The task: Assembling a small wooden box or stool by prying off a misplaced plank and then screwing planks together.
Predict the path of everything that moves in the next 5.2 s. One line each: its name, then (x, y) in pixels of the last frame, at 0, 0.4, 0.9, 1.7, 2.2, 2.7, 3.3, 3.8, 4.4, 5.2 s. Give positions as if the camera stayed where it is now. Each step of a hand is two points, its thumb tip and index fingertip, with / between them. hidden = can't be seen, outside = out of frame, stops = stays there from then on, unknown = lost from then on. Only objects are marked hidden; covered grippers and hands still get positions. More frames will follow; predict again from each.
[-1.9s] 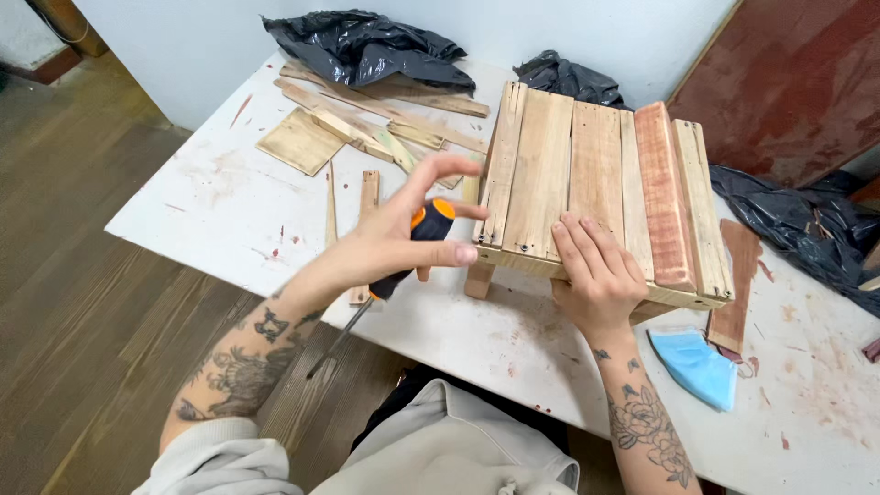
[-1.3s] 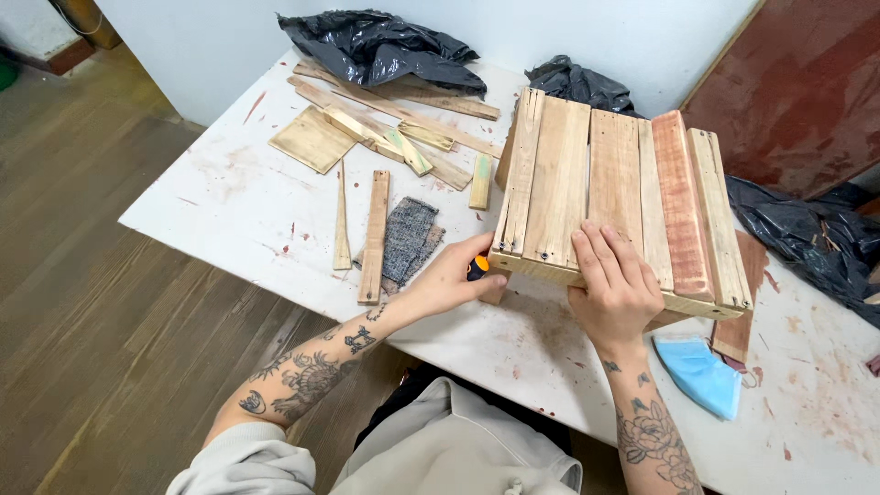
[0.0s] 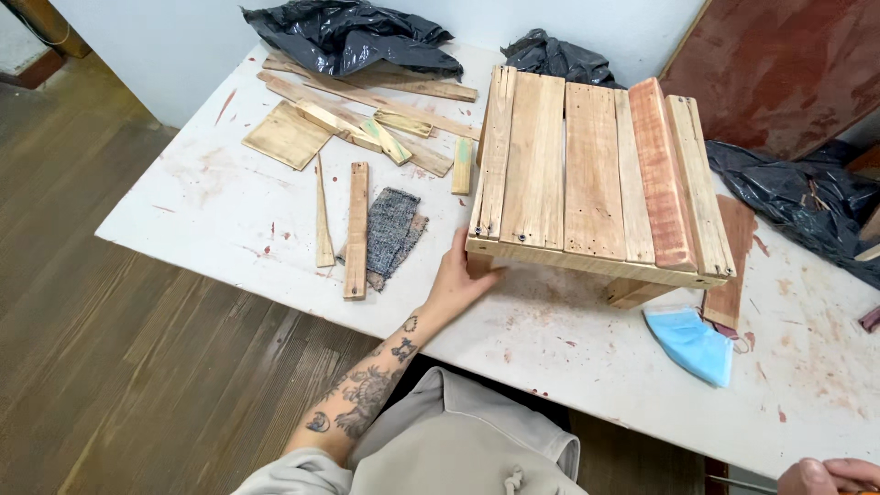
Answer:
black and orange screwdriver: (765, 488) (808, 470) (753, 431) (574, 426) (511, 382) (435, 369) (413, 355) (432, 351) (441, 363) (614, 67)
left hand: (507, 271)/(476, 222) (491, 267)/(478, 234) (466, 273)/(442, 217) (565, 371)/(585, 400) (518, 388)/(526, 406) (436, 380)/(450, 387) (413, 366)/(427, 372) (434, 361)/(445, 369) (440, 390)/(438, 388) (590, 86)/(598, 88)
right hand: (803, 452)/(828, 461) (743, 421)/(763, 426) (716, 403)/(730, 406) (554, 443)/(549, 398) (776, 317)/(751, 304) (680, 264)/(687, 267) (643, 275)/(638, 270) (666, 297)/(667, 297) (700, 293)/(704, 289) (644, 363)/(628, 349)

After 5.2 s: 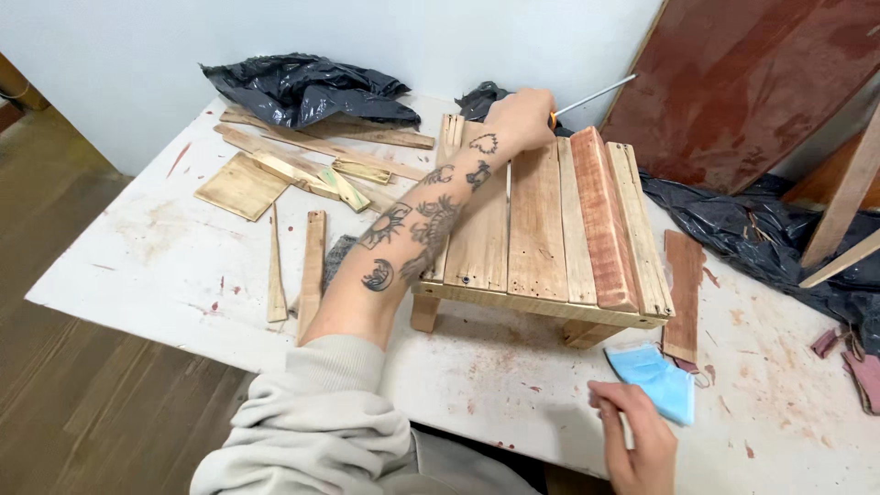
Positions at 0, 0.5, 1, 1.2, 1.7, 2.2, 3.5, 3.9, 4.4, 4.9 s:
black and orange screwdriver: (554, 115) (553, 126) (560, 136) (562, 140) (562, 139) (567, 140) (560, 134) stops
right hand: (605, 403)/(589, 389) (558, 347)/(543, 349) (544, 344)/(532, 348) (559, 349)/(548, 348) (556, 309)/(546, 308) (529, 283)/(519, 286) (529, 267)/(524, 255) (520, 279)/(517, 271) (530, 281)/(524, 282) (575, 291)/(573, 287)

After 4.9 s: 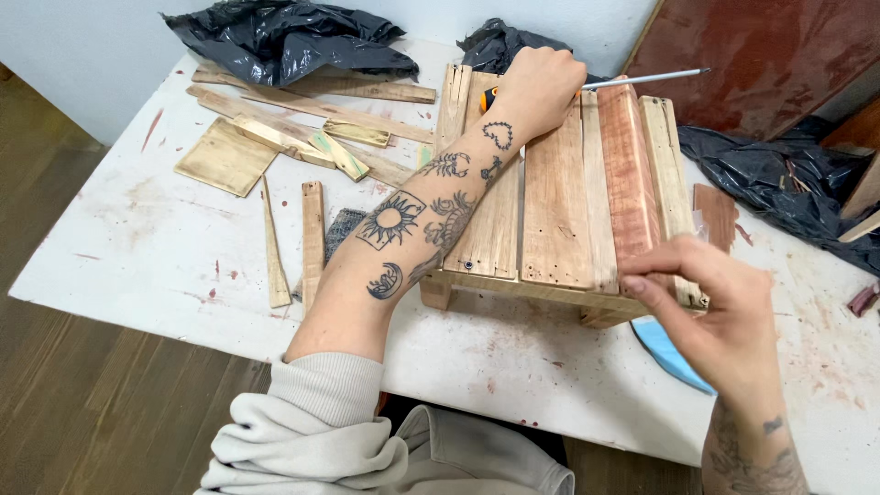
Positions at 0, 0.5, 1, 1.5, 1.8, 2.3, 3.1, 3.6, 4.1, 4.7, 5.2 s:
black and orange screwdriver: (586, 87) (582, 86) (586, 86) (588, 87) (582, 83) (556, 43) (568, 56) (561, 47) (570, 79) stops
wide tan plank with screw holes: (555, 190) (549, 189) (552, 188) (553, 188) (551, 181) (561, 174) (565, 189) (552, 165) (549, 181) stops
left hand: (562, 88)/(560, 95) (563, 85)/(554, 93) (568, 86)/(564, 90) (567, 85)/(563, 92) (561, 83)/(560, 86) (560, 46)/(541, 58) (582, 65)/(554, 77) (570, 59)/(577, 65) (573, 93)/(566, 90) stops
right hand: (623, 279)/(621, 274) (603, 313)/(601, 315) (658, 310)/(622, 298) (543, 286)/(575, 277) (531, 282)/(571, 280) (566, 268)/(589, 283) (581, 285)/(610, 325) (565, 269)/(585, 274) (564, 277)/(585, 271) (591, 279)/(593, 280) (586, 283)/(592, 279)

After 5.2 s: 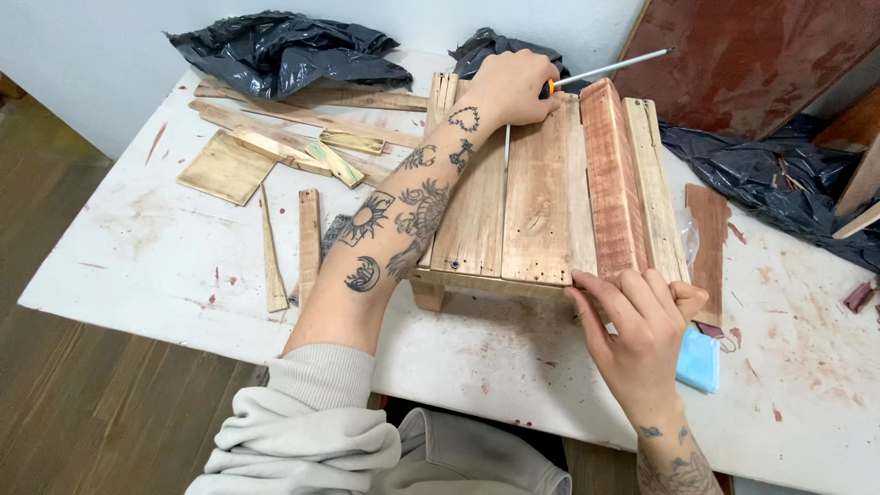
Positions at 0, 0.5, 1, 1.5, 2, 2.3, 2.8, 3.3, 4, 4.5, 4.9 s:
black and orange screwdriver: (553, 85) (553, 86) (554, 90) (554, 88) (548, 68) (522, 19) (504, 11) outside (506, 8) outside (512, 14)
wide tan plank with screw holes: (538, 187) (539, 187) (538, 189) (539, 188) (540, 184) (539, 166) (554, 136) (598, 57) (649, 75) (586, 98) (557, 119)
left hand: (558, 99)/(551, 91) (558, 99)/(552, 94) (556, 105)/(554, 96) (558, 104)/(552, 94) (546, 80)/(547, 85) (547, 27)/(548, 49) (548, 50)/(536, 41) outside (585, 33)/outside outside (560, 36)/outside
right hand: (571, 282)/(578, 279) (577, 282)/(576, 278) (579, 284)/(585, 283) (567, 300)/(603, 279) (552, 280)/(579, 268) (550, 282)/(582, 271) (550, 285)/(585, 277) (693, 177)/(714, 157) (674, 120)/(713, 120) (622, 246)/(604, 238) (584, 309)/(636, 296)

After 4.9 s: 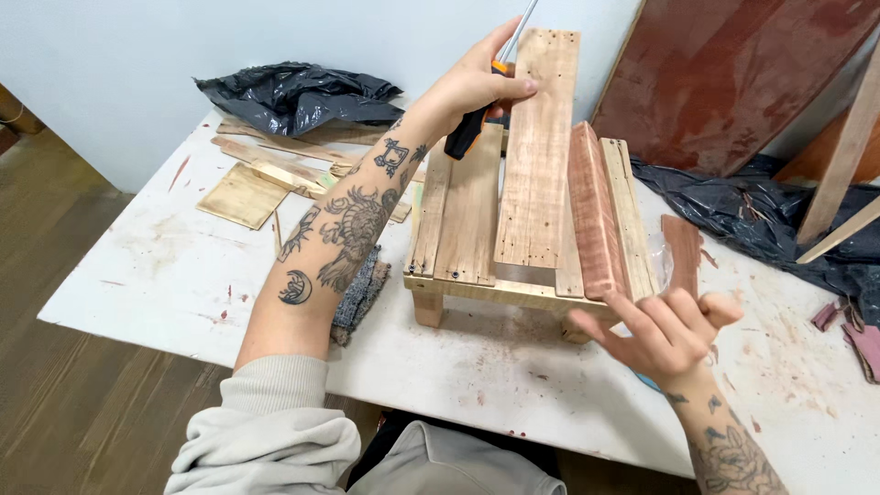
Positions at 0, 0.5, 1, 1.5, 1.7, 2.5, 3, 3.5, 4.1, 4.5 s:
black and orange screwdriver: (498, 67) (501, 91) (511, 59) (493, 71) (505, 78) (512, 99) (511, 104) stops
wide tan plank with screw holes: (538, 151) (530, 175) (550, 147) (532, 189) (525, 194) (529, 204) (528, 207) stops
left hand: (537, 85)/(522, 17) (526, 111)/(526, 56) (560, 76)/(549, 39) (528, 88)/(548, 80) (530, 97)/(543, 97) (527, 119)/(542, 119) (524, 123)/(537, 124) (512, 123)/(532, 121) (502, 133)/(523, 123) (503, 136)/(522, 129)
right hand: (565, 312)/(609, 298) (572, 349)/(603, 356) (543, 273)/(534, 264) (555, 302)/(553, 251) (537, 329)/(573, 294) (553, 305)/(563, 301) (548, 295)/(553, 292) stops

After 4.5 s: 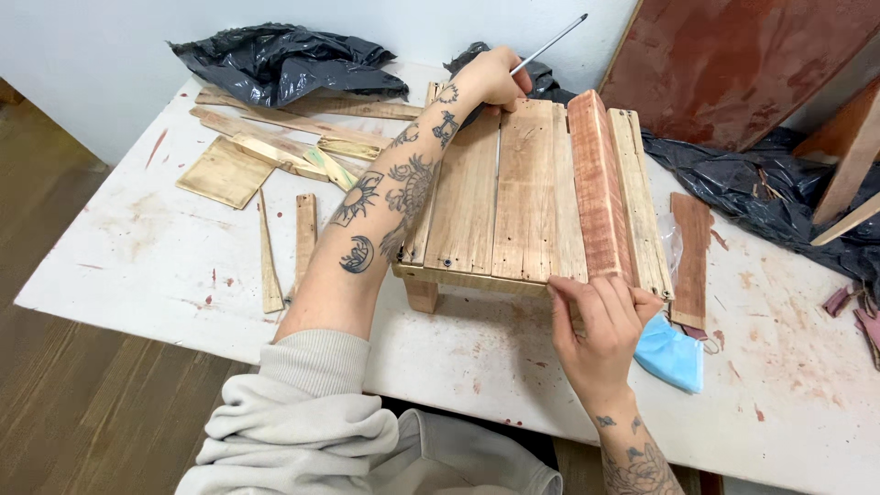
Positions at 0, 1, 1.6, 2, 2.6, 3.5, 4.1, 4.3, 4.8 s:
black and orange screwdriver: (510, 74) (507, 67) (516, 78) (539, 82) (541, 87) (541, 89) (544, 92) (555, 78) (581, 89)
left hand: (504, 104)/(525, 96) (506, 95)/(523, 102) (511, 101)/(527, 106) (530, 94)/(560, 107) (521, 98)/(564, 108) (528, 101)/(560, 110) (527, 107)/(561, 103) (537, 89)/(566, 88) (594, 100)/(583, 112)
right hand: (556, 283)/(552, 286) (558, 280)/(558, 271) (562, 283)/(574, 273) (573, 286)/(576, 284) (576, 286)/(576, 287) (561, 284)/(579, 272) (578, 295)/(632, 275) (613, 288)/(645, 263) (616, 294)/(634, 270)

